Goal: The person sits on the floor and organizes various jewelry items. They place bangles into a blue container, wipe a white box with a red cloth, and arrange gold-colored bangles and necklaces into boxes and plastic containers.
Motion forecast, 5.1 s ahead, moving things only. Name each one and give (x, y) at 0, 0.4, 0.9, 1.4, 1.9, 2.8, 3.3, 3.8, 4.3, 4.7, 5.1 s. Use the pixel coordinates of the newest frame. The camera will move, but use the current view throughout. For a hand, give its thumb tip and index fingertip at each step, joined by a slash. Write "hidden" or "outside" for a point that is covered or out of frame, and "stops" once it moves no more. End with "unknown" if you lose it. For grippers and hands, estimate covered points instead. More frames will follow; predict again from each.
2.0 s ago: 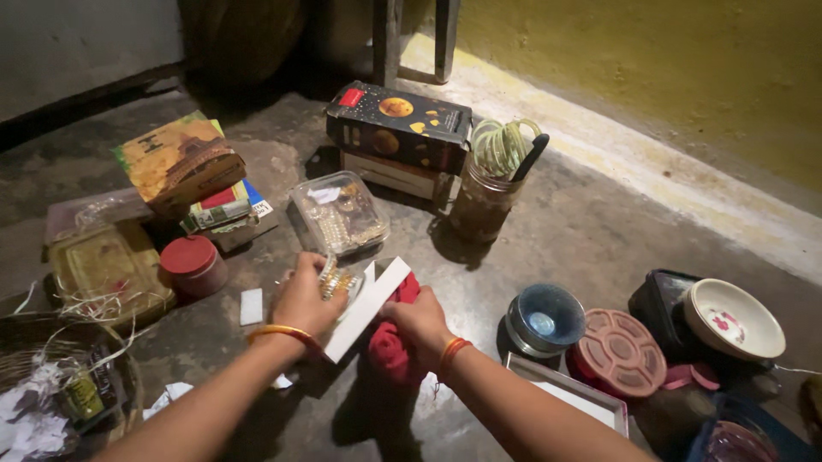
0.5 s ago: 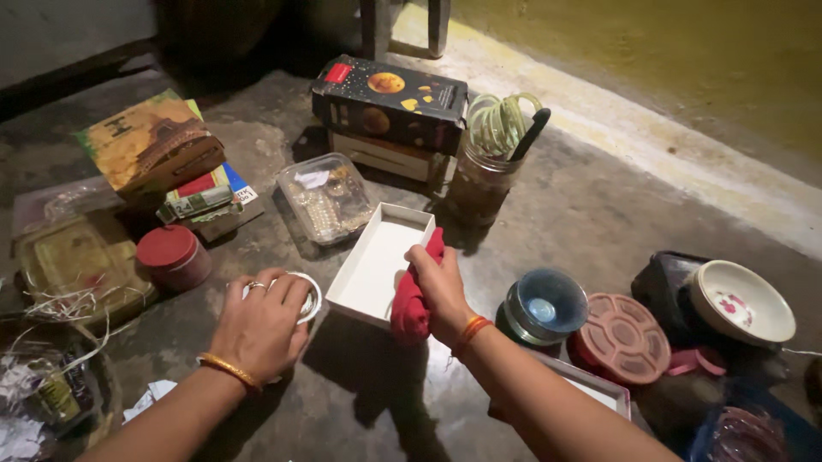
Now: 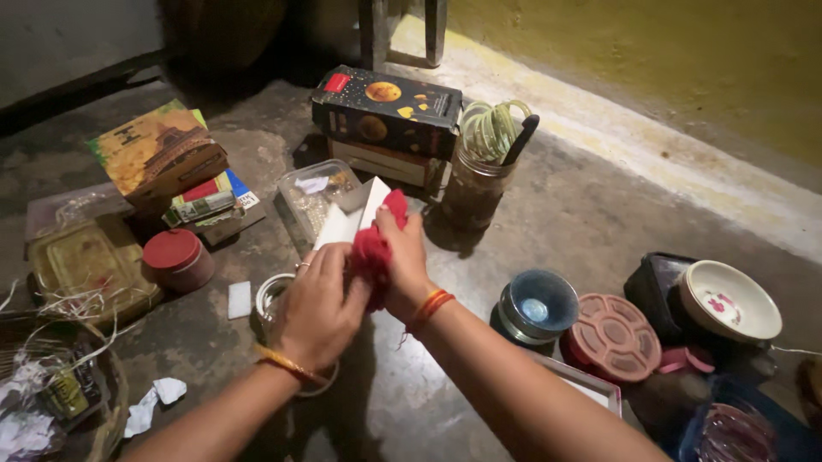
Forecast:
white cardboard box base: (349, 228) (363, 202) (336, 222) (342, 242) (353, 263) (372, 227) (353, 225) (372, 243) (379, 245) (371, 242) (380, 225)
red cloth: (378, 246) (377, 222) (358, 262) (369, 278) (386, 313) (399, 275) (371, 309) (388, 296) (385, 287) (382, 314) (393, 320)
left hand: (365, 273)/(356, 252) (349, 215)/(354, 240) (313, 240)/(325, 235) (325, 252)/(341, 243) (327, 258)/(340, 254) (381, 250)/(349, 243) (347, 245)/(377, 244) (363, 238)/(403, 235) (364, 242)/(398, 241) (349, 242)/(385, 247) (349, 234)/(397, 240)
right hand: (382, 206)/(385, 212) (390, 166)/(404, 175) (354, 230)/(361, 211) (370, 258)/(377, 238) (391, 255)/(374, 250) (400, 219)/(390, 224) (366, 243)/(351, 246) (381, 227)/(384, 208) (382, 236)/(392, 224) (369, 256)/(383, 258) (385, 248)/(375, 258)

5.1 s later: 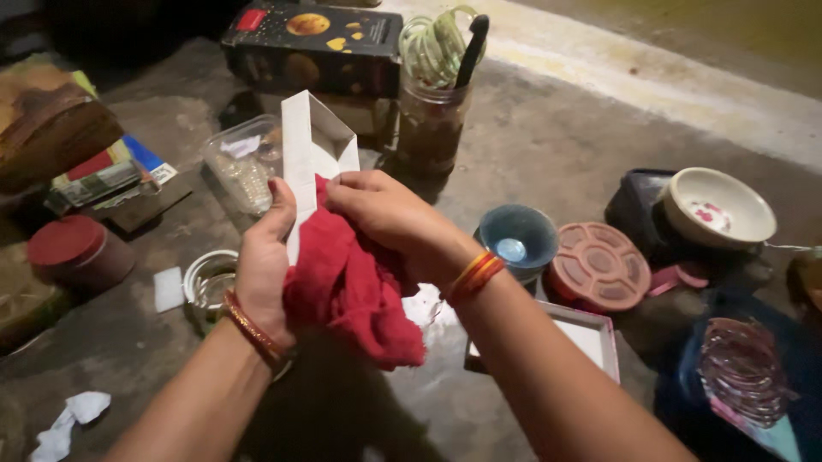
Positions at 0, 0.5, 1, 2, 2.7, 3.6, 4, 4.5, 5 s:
white cardboard box base: (315, 167) (330, 194) (343, 230) (372, 265) (338, 289) (330, 323) (312, 316) (313, 340) (313, 340)
red cloth: (349, 282) (392, 290) (383, 274) (400, 266) (447, 312) (421, 309) stops
bunch of gold and white bangles: (212, 289) (212, 289) (212, 289) (212, 289) (212, 289) (212, 289) (230, 280) (224, 286) (205, 283)
left hand: (274, 182)/(340, 185) (289, 200)/(344, 197) (294, 237)/(341, 234) (337, 264)/(348, 247) (277, 293)/(327, 294) (259, 337)/(200, 299) (256, 320)/(213, 263) (229, 302)/(216, 277) (238, 314)/(223, 280)
right hand: (326, 195)/(318, 211) (354, 248)/(345, 233) (349, 205)/(355, 199) (368, 158)/(375, 157) (361, 266)/(376, 245) (360, 310)/(369, 280) (341, 307)/(356, 273) (310, 302)/(323, 263) (249, 322)/(258, 279)

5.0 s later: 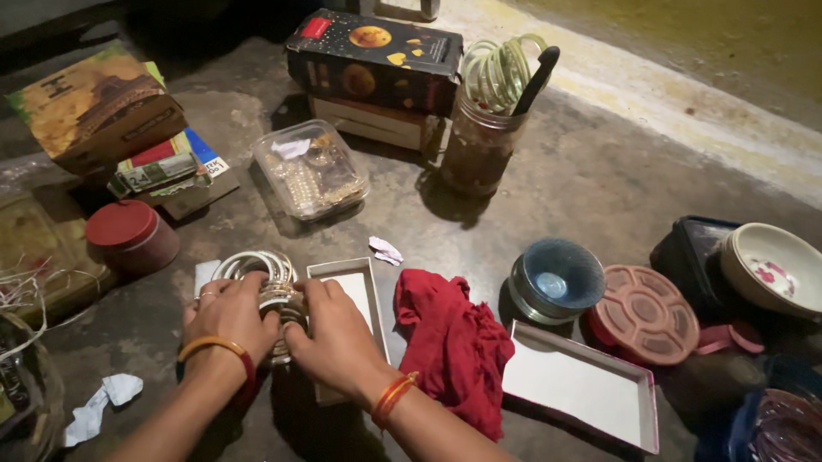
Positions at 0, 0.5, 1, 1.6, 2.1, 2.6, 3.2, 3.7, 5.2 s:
white cardboard box base: (349, 314) (349, 314) (349, 314) (349, 314) (349, 314) (349, 314) (349, 314) (349, 314) (363, 346)
bunch of gold and white bangles: (267, 293) (273, 288) (259, 288) (358, 295) (355, 292) (355, 320) (363, 354) (356, 347) (355, 337)
left hand: (274, 316)/(262, 281) (280, 320)/(275, 277) (268, 270)/(226, 243) (357, 282)/(342, 238) (361, 306)/(359, 251) (353, 299)/(361, 271) (358, 325)/(374, 285) (359, 317)/(364, 286) (324, 295)/(346, 281)
right hand: (289, 329)/(300, 285) (296, 312)/(300, 280) (276, 310)/(298, 246) (361, 286)/(350, 246) (362, 304)/(367, 258) (378, 329)/(377, 291) (380, 394)/(368, 315) (341, 425)/(373, 320) (321, 402)/(380, 325)

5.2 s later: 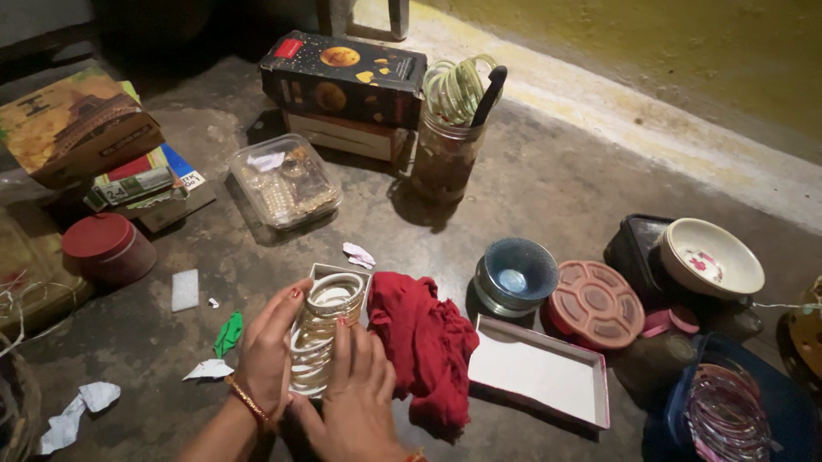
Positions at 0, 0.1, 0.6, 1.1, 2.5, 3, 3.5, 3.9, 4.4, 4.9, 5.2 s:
pink box lid with white inside: (538, 371) (538, 371) (538, 371) (538, 371) (538, 371) (538, 371) (538, 371) (538, 371) (514, 350) (477, 333) (377, 254)
left hand: (292, 296)/(314, 284) (293, 297)/(314, 284) (285, 299)/(307, 287) (285, 300)/(306, 288) (283, 297)/(302, 283) (314, 294)/(317, 277) (415, 287)/(417, 269) (466, 295)/(478, 288) (437, 287)/(451, 283) (389, 272)/(424, 280) (333, 252)/(389, 255)
right hand: (292, 399)/(347, 323) (295, 395)/(350, 323) (294, 391)/(343, 308) (282, 412)/(341, 329) (296, 369)/(355, 302) (330, 326)/(363, 276) (441, 304)/(451, 275) (482, 328)/(490, 309) (445, 314)/(438, 308) (412, 277)/(421, 259) (382, 255)/(383, 215)

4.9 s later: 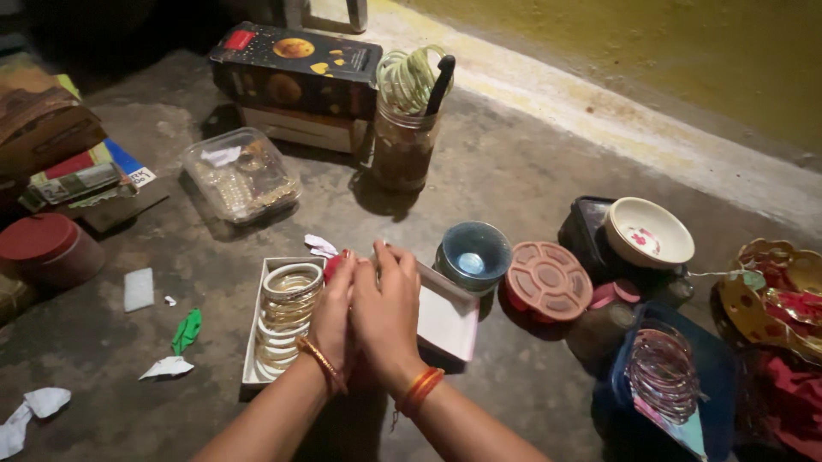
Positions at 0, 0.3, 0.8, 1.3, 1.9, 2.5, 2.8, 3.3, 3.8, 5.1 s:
white cardboard box base: (283, 322) (283, 322) (283, 322) (283, 322) (283, 322) (281, 380) hidden hidden hidden hidden
pink box lid with white inside: (434, 312) (330, 238) (267, 234) (279, 291) (287, 303) (289, 304) (297, 265) (379, 216) (393, 215) (451, 197)
left hand: (345, 257)/(381, 263) (285, 239)/(345, 241) (218, 226)/(229, 218) (259, 311)/(252, 275) (264, 340)/(264, 302) (274, 325)/(262, 292) (281, 282)/(273, 252) (363, 215)/(366, 202) (358, 210)/(360, 214) (371, 185)/(386, 196)
right hand: (367, 260)/(377, 243) (330, 236)/(331, 197) (268, 282)/(268, 258) (320, 305)/(324, 308) (309, 325)/(328, 302) (308, 332)/(310, 315) (312, 296)/(305, 283) (384, 245)/(390, 224) (391, 240)/(423, 222) (386, 216)/(380, 211)

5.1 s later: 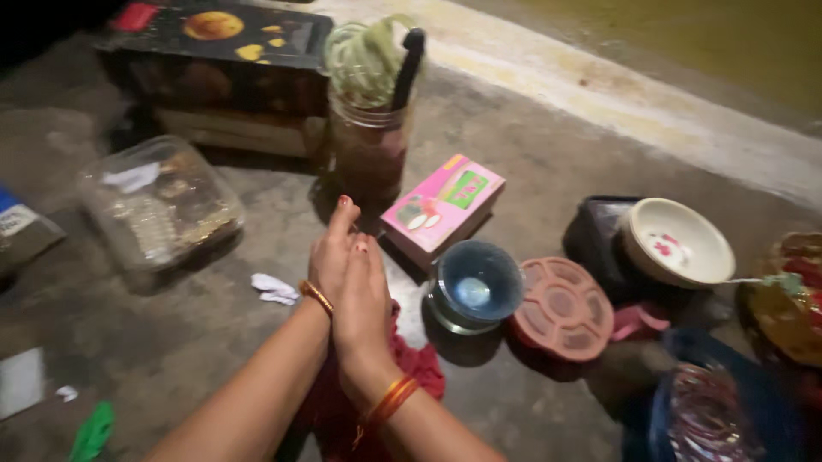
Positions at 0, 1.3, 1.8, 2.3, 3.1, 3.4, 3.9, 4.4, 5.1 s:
clear plastic jewelry container: (162, 205) (196, 293) (172, 316) (179, 313) (163, 344) (166, 335) stops
small white paper scrap: (132, 177) (132, 177) (132, 177) (132, 177) (233, 283) (242, 272) (135, 286) outside hidden
left hand: (341, 202)/(362, 211) (123, 286)/(127, 296) outside/(83, 284) (49, 271)/(78, 263) (106, 325)/(113, 310) (147, 337)/(138, 308) (183, 316)/(177, 282) outside outside
right hand: (362, 251)/(354, 238) (135, 382)/(188, 356) outside (265, 222)/(279, 240) (237, 308)/(238, 283) (217, 316)/(229, 288) (241, 298)/(243, 262) outside outside

